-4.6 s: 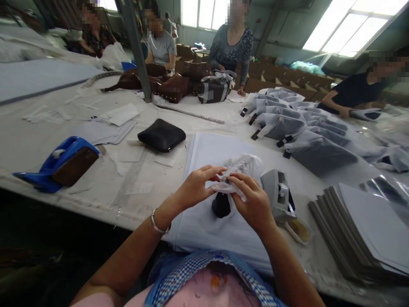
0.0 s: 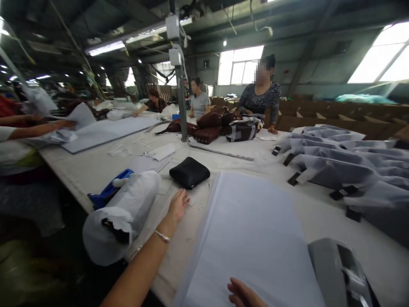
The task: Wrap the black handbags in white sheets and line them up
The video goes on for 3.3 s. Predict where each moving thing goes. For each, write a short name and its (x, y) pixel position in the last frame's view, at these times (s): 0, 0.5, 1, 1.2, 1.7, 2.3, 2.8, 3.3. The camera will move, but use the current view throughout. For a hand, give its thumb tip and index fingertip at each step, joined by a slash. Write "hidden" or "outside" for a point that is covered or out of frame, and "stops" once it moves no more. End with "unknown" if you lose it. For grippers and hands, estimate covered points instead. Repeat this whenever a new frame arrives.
black leather handbag with tag: (190, 173) (194, 169) (220, 183) (247, 215) (285, 262) (266, 263) (274, 264) (297, 271)
left hand: (183, 189)/(184, 188) (187, 174)/(188, 176) (213, 192)/(214, 193) (237, 229)/(238, 224) (219, 235)/(244, 244) (215, 240)/(215, 227) (233, 282)/(241, 242) (262, 299)/(265, 261)

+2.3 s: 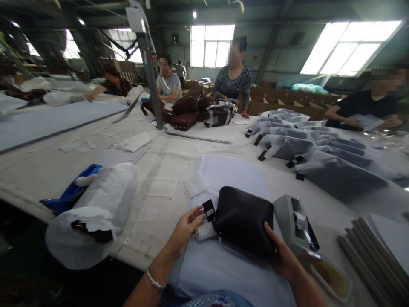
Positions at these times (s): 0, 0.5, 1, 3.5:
black leather handbag with tag: (245, 222) (251, 221) (267, 221) (242, 234)
left hand: (204, 215)/(202, 205) (221, 243)/(225, 211) (245, 246)/(245, 219) (186, 242)/(200, 224)
right hand: (262, 225)/(254, 225) (268, 227)/(259, 227) (280, 229)/(269, 226) (264, 237)/(257, 230)

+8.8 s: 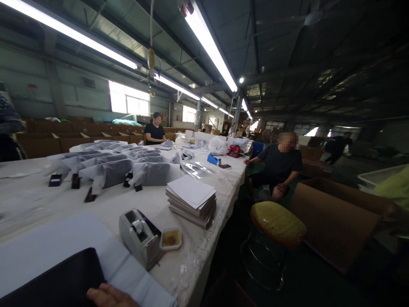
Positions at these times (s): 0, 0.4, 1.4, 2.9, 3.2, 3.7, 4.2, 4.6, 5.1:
black leather handbag with tag: (58, 283) outside outside stops
thin white wrapping sheet: (70, 260) (70, 260) (70, 260) outside outside outside outside outside outside

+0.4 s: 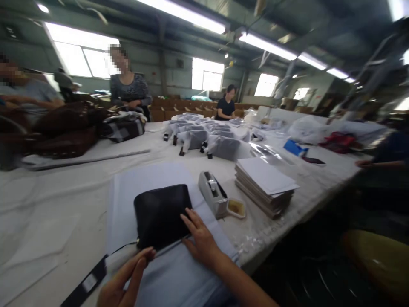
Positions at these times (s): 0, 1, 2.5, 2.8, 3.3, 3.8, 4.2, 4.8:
thin white wrapping sheet: (166, 235) (166, 235) (160, 207) (156, 202) (158, 202) (170, 212) (169, 225) (171, 233)
left hand: (139, 265)/(142, 250) (157, 238)/(159, 218) (150, 235)/(158, 221) (131, 205)/(126, 188) (129, 210)/(131, 201) (106, 257)/(125, 245) (169, 242)/(169, 221) (170, 254)/(171, 235)
right hand: (184, 242)/(180, 217) (234, 207)/(234, 199) (159, 166)/(159, 168) (161, 173)/(157, 173) (177, 202)/(172, 176) (185, 220)/(172, 221) (188, 230)/(174, 231) (205, 276)/(197, 265)

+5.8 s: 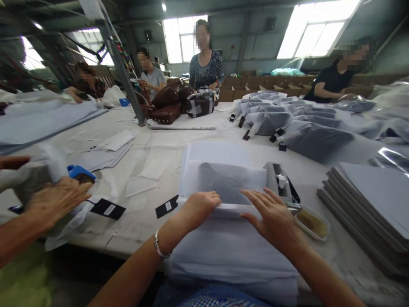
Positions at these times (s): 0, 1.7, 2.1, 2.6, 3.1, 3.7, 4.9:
thin white wrapping sheet: (225, 198) (225, 190) (227, 195) (221, 188) (226, 186) (224, 189) hidden
right hand: (244, 211)/(242, 192) (235, 263)/(237, 259) (243, 208)/(240, 188) (233, 196)/(234, 192) (231, 195)/(234, 190) (238, 190)/(239, 188) outside

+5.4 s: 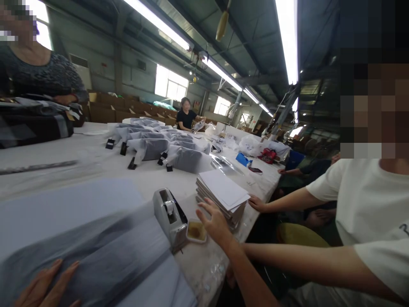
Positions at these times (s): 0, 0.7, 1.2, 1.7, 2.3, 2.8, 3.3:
thin white wrapping sheet: hidden (87, 275) (82, 279) (82, 282) (81, 279) (82, 275) (81, 274)
right hand: (198, 210)/(197, 205) (179, 221)/(177, 223) (182, 218)/(181, 219) (187, 245)/(186, 243) (182, 241)/(174, 243) (114, 244)/(126, 237) (114, 242)/(124, 233)

